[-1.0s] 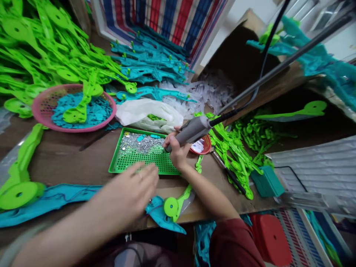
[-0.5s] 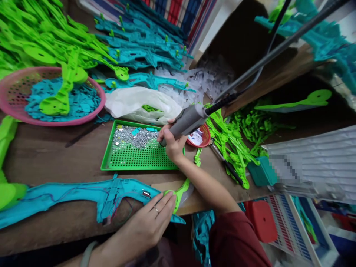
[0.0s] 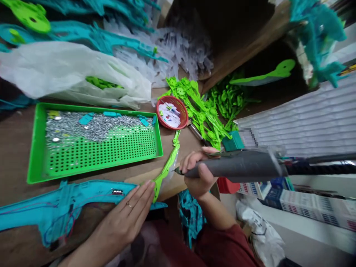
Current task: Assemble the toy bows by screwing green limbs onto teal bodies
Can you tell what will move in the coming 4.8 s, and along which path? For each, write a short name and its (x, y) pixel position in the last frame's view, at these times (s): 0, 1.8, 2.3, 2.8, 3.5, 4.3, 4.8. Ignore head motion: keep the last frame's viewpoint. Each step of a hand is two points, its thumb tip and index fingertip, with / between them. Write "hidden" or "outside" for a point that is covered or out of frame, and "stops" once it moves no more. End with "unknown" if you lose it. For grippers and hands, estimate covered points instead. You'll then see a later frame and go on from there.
grey electric screwdriver: (234, 166) hidden hidden (238, 116) (161, 101) (245, 213) (228, 207)
teal toy bow with green limbs: (50, 205) hidden hidden (83, 205) (27, 216) (47, 207) (46, 209)

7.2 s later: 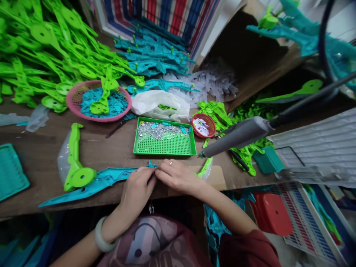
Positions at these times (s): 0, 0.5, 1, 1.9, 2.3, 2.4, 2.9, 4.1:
teal toy bow with green limbs: (133, 174) (134, 172) (134, 173) (133, 173) (140, 170) (141, 171) (139, 174) (135, 177)
left hand: (154, 172)/(156, 175) (156, 177)/(161, 174) (156, 176)/(160, 174) (157, 174)/(161, 168) (158, 179)/(164, 172) (160, 181)/(165, 174) (161, 188)/(167, 180) (155, 193)/(162, 183)
right hand: (158, 175)/(157, 175) (167, 166)/(163, 167) (165, 174)/(161, 164) (167, 171)/(159, 170) (167, 169)/(162, 170) (167, 167)/(164, 170) (169, 166)/(165, 169) (163, 167)/(161, 170)

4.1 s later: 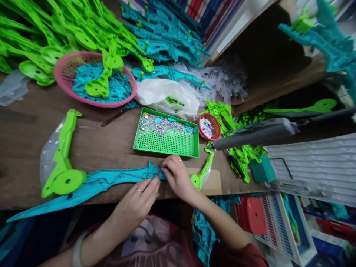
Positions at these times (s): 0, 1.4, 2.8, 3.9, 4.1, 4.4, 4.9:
teal toy bow with green limbs: (132, 176) (133, 176) (132, 176) (139, 179) stops
left hand: (153, 195)/(161, 184) (153, 196)/(160, 185) (152, 185)/(161, 178) (155, 183)/(158, 180) (155, 183)/(158, 180) (155, 183)/(158, 180) (157, 191)/(164, 182)
right hand: (164, 167)/(162, 171) (164, 168)/(163, 172) (182, 182)/(179, 181) (187, 187)/(183, 186) (191, 188)/(190, 185) (202, 177)/(200, 181) (176, 181)/(174, 181)

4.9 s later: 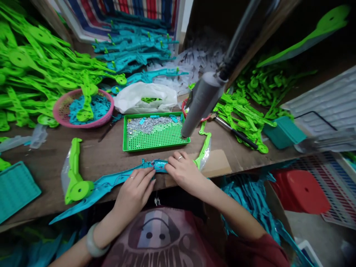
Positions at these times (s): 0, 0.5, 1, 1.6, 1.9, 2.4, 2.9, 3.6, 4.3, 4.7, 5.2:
left hand: (153, 181)/(157, 173) (150, 169)/(162, 159) (152, 170)/(155, 162) (153, 172)/(156, 167) (151, 173)/(161, 165) (156, 175)/(159, 163) (155, 175)/(161, 166) (157, 173)/(164, 162) (156, 173)/(163, 164) (156, 173)/(164, 167) (159, 176)/(166, 171)
right hand: (168, 169)/(168, 170) (180, 166)/(181, 168) (166, 175)/(167, 171) (166, 170)/(169, 172) (168, 169)/(165, 169) (172, 164)/(171, 165) (181, 161)/(179, 163) (177, 161)/(172, 160) (196, 150)/(188, 148) (177, 156)/(177, 160) (171, 167)/(172, 165)

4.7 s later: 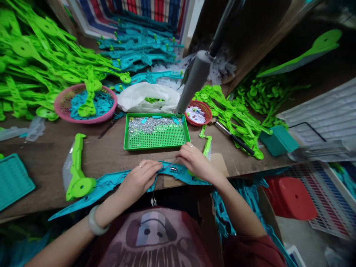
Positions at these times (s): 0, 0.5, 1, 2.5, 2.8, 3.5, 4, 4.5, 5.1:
left hand: (156, 174)/(163, 168) (158, 176)/(165, 172) (158, 176)/(164, 175) (164, 175)/(168, 173) (167, 171)/(171, 169) (165, 174)/(170, 169) (166, 170)/(169, 166) stops
right hand: (177, 157)/(177, 162) (171, 168)/(172, 166) (168, 167)/(166, 171) (179, 169)/(178, 169) (181, 173)/(179, 171) (182, 177)/(181, 173) (187, 179)/(180, 171) (188, 179)/(183, 173) (187, 165)/(184, 163)

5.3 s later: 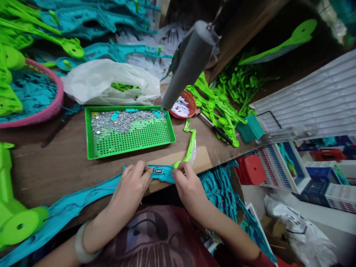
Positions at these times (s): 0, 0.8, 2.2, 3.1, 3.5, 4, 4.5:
left hand: (150, 175)/(153, 170) (150, 174)/(152, 169) (150, 174)/(152, 171) (138, 185)/(140, 174) (146, 184)/(146, 175) (149, 177)/(149, 176) (149, 175)/(152, 171)
right hand: (176, 175)/(172, 178) (175, 174)/(169, 174) (170, 180)/(169, 183) (167, 170)/(163, 170) (167, 171)/(165, 173) (171, 175)/(168, 176) (171, 179)/(167, 175)

